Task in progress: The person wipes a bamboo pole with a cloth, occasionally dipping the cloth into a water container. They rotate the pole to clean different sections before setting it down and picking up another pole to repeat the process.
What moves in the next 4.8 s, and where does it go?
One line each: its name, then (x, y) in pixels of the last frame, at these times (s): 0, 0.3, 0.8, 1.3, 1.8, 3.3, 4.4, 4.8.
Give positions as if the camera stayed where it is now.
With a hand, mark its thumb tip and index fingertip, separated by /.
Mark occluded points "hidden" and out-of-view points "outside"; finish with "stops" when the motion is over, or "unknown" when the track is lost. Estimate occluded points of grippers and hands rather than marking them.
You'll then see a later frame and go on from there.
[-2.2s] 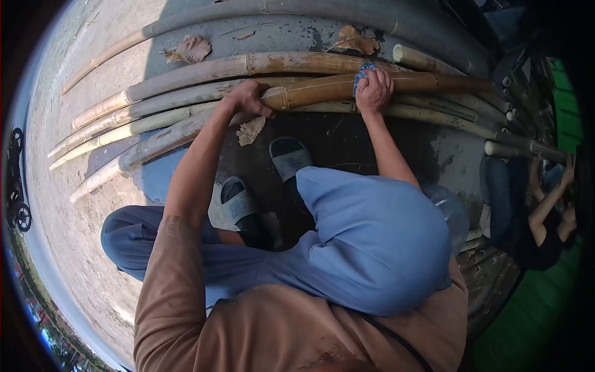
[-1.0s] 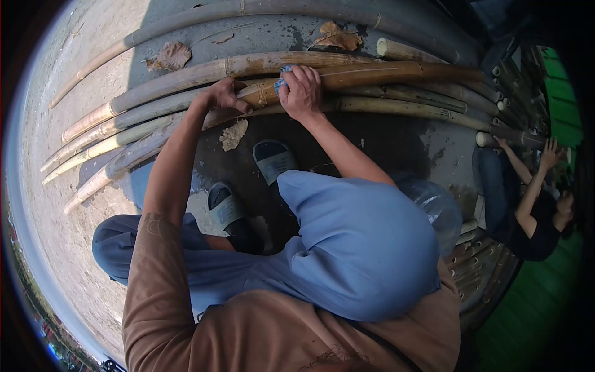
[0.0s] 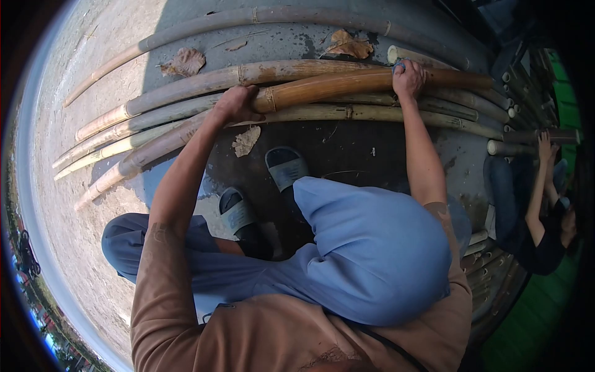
long brown bamboo pole: (282, 97) (269, 96) (280, 96) (281, 95) (280, 96) (278, 110) (284, 106) (286, 102)
blue cloth: (400, 69) (277, 83) (334, 71) (370, 72) (357, 73) (371, 84) (291, 91) (406, 75)
left hand: (258, 119)/(253, 96) (259, 117)/(258, 91) (259, 115)/(258, 93) (260, 116)/(256, 87) (260, 122)/(255, 86) (253, 130)/(257, 99) (265, 125)/(269, 94) (262, 120)/(259, 95)
right hand: (400, 65)/(402, 60) (275, 95)/(276, 84) (333, 71)/(337, 67) (370, 69)/(374, 66) (360, 72)/(361, 66) (373, 85)/(376, 80) (292, 106)/(294, 97) (407, 73)/(409, 68)

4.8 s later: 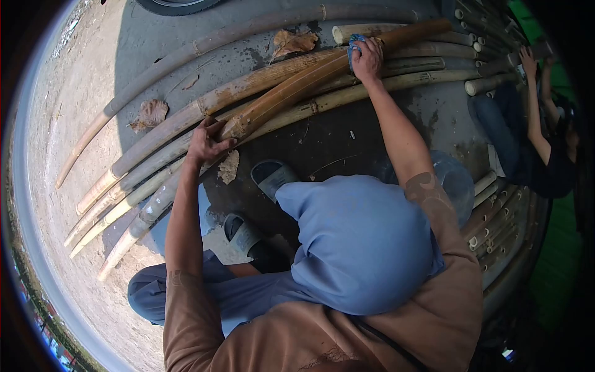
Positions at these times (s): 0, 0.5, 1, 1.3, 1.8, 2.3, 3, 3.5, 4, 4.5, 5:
long brown bamboo pole: (249, 119) (242, 121) (237, 119) (247, 116) (248, 122) (243, 134) (328, 83) (299, 106) (278, 118) (286, 99) (247, 117)
blue cloth: (355, 49) (305, 71) (237, 108) (318, 66) (441, 96) (427, 137) (410, 175) (409, 175) (432, 190) (471, 172) (333, 71)
left hand: (232, 144)/(223, 122) (230, 137)/(220, 121) (229, 138)/(220, 123) (229, 139)/(220, 124) (234, 151)/(221, 125) (222, 173)/(208, 151) (321, 107)/(307, 85) (286, 133)/(271, 103) (264, 144)/(245, 122) (274, 121)/(258, 97) (233, 147)/(213, 121)
right hand: (355, 48)/(355, 42) (308, 67)/(307, 58) (241, 121)/(239, 109) (319, 66)/(319, 55) (444, 78)/(436, 80) (411, 194)/(408, 189) (389, 182)/(389, 177) (389, 184)/(385, 179) (431, 207)/(431, 196) (470, 178)/(473, 156) (332, 79)/(329, 53)

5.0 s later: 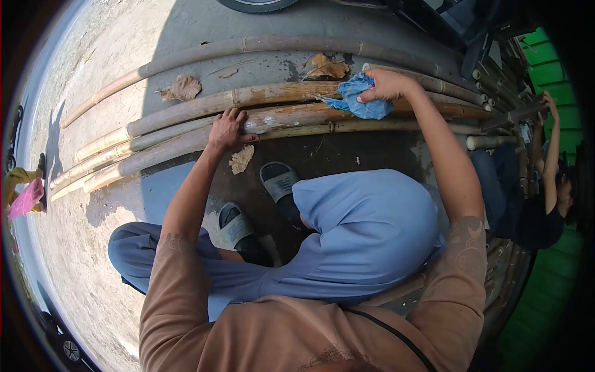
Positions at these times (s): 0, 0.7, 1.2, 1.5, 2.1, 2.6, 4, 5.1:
long brown bamboo pole: (274, 118) (252, 124) stops
blue cloth: (361, 98) (261, 119) (247, 122) (272, 112) (239, 123) (243, 122) (242, 123) (274, 123)
left hand: (254, 140)/(243, 112) (237, 143)/(224, 123) (246, 137)/(231, 119) stops
right hand: (360, 103)/(361, 82) (270, 115)/(273, 109) (254, 121)/(254, 113) (278, 114)/(280, 105) (245, 120)/(246, 114) (251, 115)/(252, 108) (249, 121)/(250, 111) (281, 125)/(275, 117)

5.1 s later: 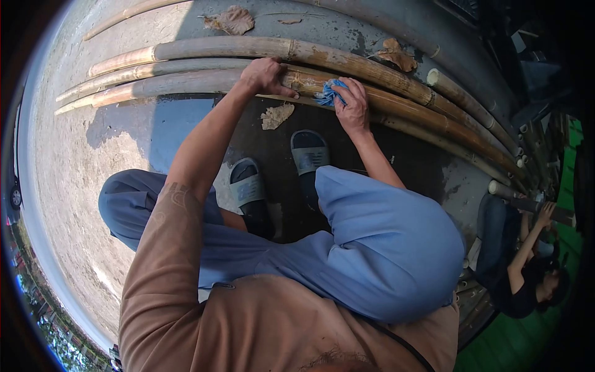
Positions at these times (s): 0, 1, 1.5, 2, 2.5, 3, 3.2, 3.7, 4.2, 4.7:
long brown bamboo pole: (303, 83) (308, 82) (306, 85) (320, 85) (315, 85) (311, 85) (312, 86) (309, 84) (315, 94) (316, 93)
blue cloth: (330, 93) (340, 93) (417, 108) (393, 102) (353, 95) (324, 88) (363, 104) (360, 102) (388, 108) (405, 119)
left hand: (293, 96)/(282, 71) (294, 99)/(280, 75) (292, 101)/(285, 69) (285, 96)/(287, 70) (284, 95)/(289, 69) (286, 97)/(289, 70) (286, 97)/(288, 72) (284, 95)/(288, 71) (280, 103)/(286, 73) (281, 101)/(286, 72)
right hand: (337, 97)/(334, 87) (345, 96)/(347, 84) (426, 110)/(429, 110) (406, 105)/(408, 103) (359, 100)/(365, 93) (328, 98)/(333, 85) (360, 112)/(371, 97) (361, 110)/(366, 89) (392, 108)/(400, 106) (420, 110)/(422, 135)

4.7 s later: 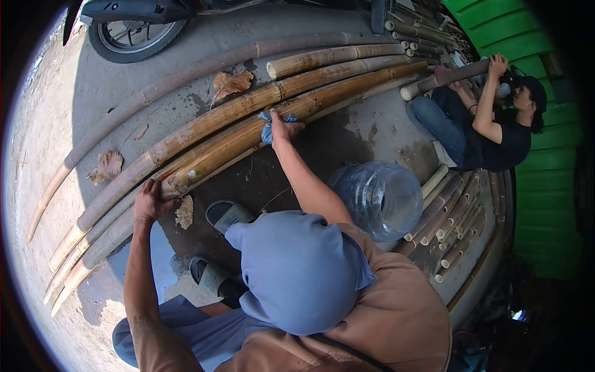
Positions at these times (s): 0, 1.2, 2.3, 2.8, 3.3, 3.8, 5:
long brown bamboo pole: (189, 176) (214, 156) (210, 159) (213, 158) (216, 156) (213, 157) (201, 173)
blue cloth: (271, 127) (258, 117) (209, 153) (216, 142) (233, 156) (225, 148) (193, 166)
left hand: (173, 203)/(160, 179) (207, 179)/(189, 164) (207, 178)/(188, 163) (207, 179)/(189, 163) (207, 179)/(189, 163) (209, 177)/(189, 164) (195, 195)/(185, 170)
right hand: (272, 110)/(296, 124) (255, 115)/(260, 112) (211, 159)/(208, 148) (217, 146)/(216, 135) (212, 140)/(216, 132) (222, 141)/(226, 137) (198, 166)/(201, 160)

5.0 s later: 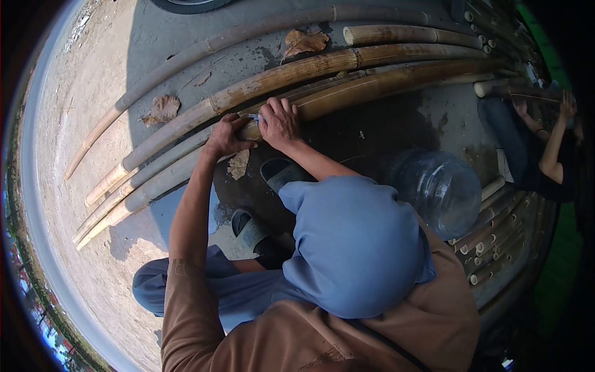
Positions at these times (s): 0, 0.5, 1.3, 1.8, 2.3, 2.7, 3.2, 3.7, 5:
blue cloth: (256, 118) (345, 79) (249, 108) (243, 105) (320, 83) (352, 76) (386, 65) (323, 89) (256, 121)
right hand: (262, 118)/(266, 113) (349, 75)/(354, 74) (253, 105)/(257, 97) (244, 105)/(249, 95) (325, 81)/(325, 78) (358, 75)/(357, 70) (393, 62)/(393, 61) (328, 80)/(328, 76) (262, 131)/(259, 122)

